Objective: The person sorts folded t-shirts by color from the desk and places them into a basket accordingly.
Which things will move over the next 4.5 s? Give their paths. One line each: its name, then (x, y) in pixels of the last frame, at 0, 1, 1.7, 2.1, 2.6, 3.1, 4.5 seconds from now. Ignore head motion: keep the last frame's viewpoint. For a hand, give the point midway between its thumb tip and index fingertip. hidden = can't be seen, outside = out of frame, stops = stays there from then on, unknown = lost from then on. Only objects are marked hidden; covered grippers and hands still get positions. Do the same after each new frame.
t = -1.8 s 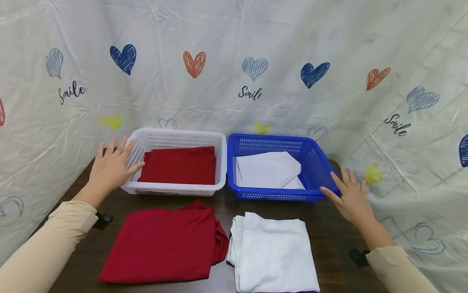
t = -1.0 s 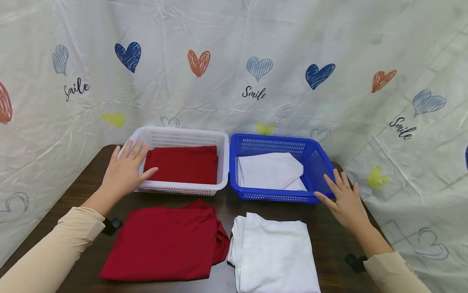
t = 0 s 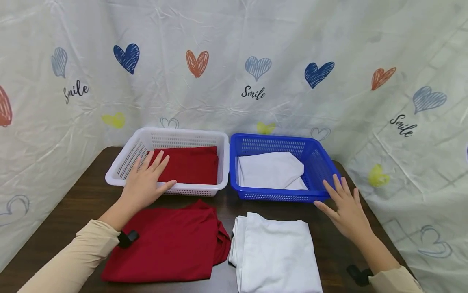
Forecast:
left hand: (176, 170) (188, 178) (201, 191) unknown

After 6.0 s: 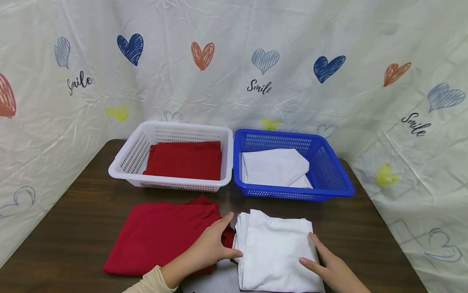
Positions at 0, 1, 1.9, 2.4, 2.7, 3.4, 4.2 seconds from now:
left hand: (244, 235) (246, 242) (246, 241) (245, 239) (247, 239) (254, 243) (256, 245)
right hand: (312, 246) (326, 250) (314, 251) (309, 252) (308, 254) stops

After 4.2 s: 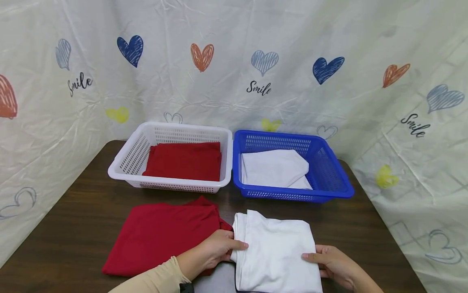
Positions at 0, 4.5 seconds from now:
folded white t-shirt: (276, 252) (283, 205)
left hand: (255, 246) (253, 196)

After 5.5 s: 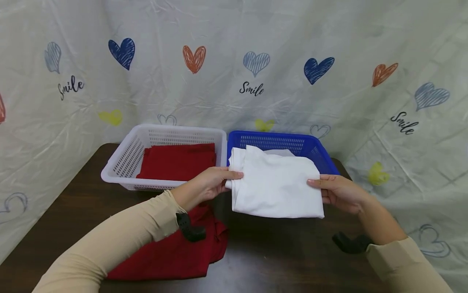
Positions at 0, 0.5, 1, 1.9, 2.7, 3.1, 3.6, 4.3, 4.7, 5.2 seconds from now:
folded white t-shirt: (276, 183) (277, 174) (278, 164) (279, 150) (277, 148) (276, 145) (276, 151) (282, 157) (284, 162) (282, 167)
left hand: (249, 174) (249, 165) (252, 156) (255, 145) (255, 142) (255, 141) (256, 144) (261, 150) (265, 154) (266, 159)
right hand: (313, 183) (312, 172) (313, 161) (313, 149) (310, 146) (309, 144) (308, 148) (313, 153) (313, 157) (309, 161)

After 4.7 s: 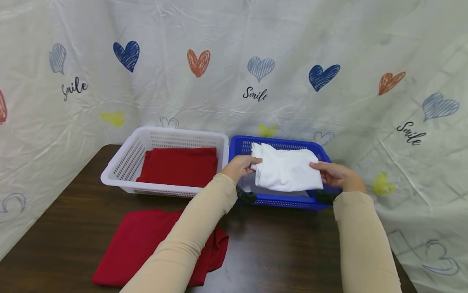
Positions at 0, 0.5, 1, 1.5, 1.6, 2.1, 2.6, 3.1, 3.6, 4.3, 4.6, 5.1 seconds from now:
folded white t-shirt: (287, 168) (284, 173) (282, 175) (281, 176) stops
left hand: (268, 160) (269, 165) (266, 167) (263, 168) (264, 168) (259, 168) (258, 169) (258, 169) (257, 169) (245, 180) (232, 188) (204, 206)
right hand: (316, 165) (313, 168) (310, 172) (313, 170) (314, 169) (321, 167) (325, 168) (320, 164) (314, 173) (292, 203) (280, 212) (266, 227)

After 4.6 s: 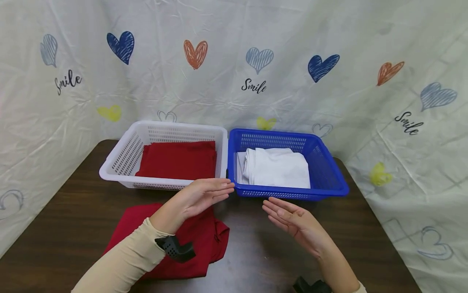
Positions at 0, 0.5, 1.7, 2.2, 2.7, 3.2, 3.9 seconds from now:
left hand: (233, 182) (205, 199) (136, 210) (115, 213) (107, 222) (112, 228) (115, 231)
right hand: (281, 204) (267, 219) (251, 233) (245, 235) (243, 235) (243, 233) (237, 234)

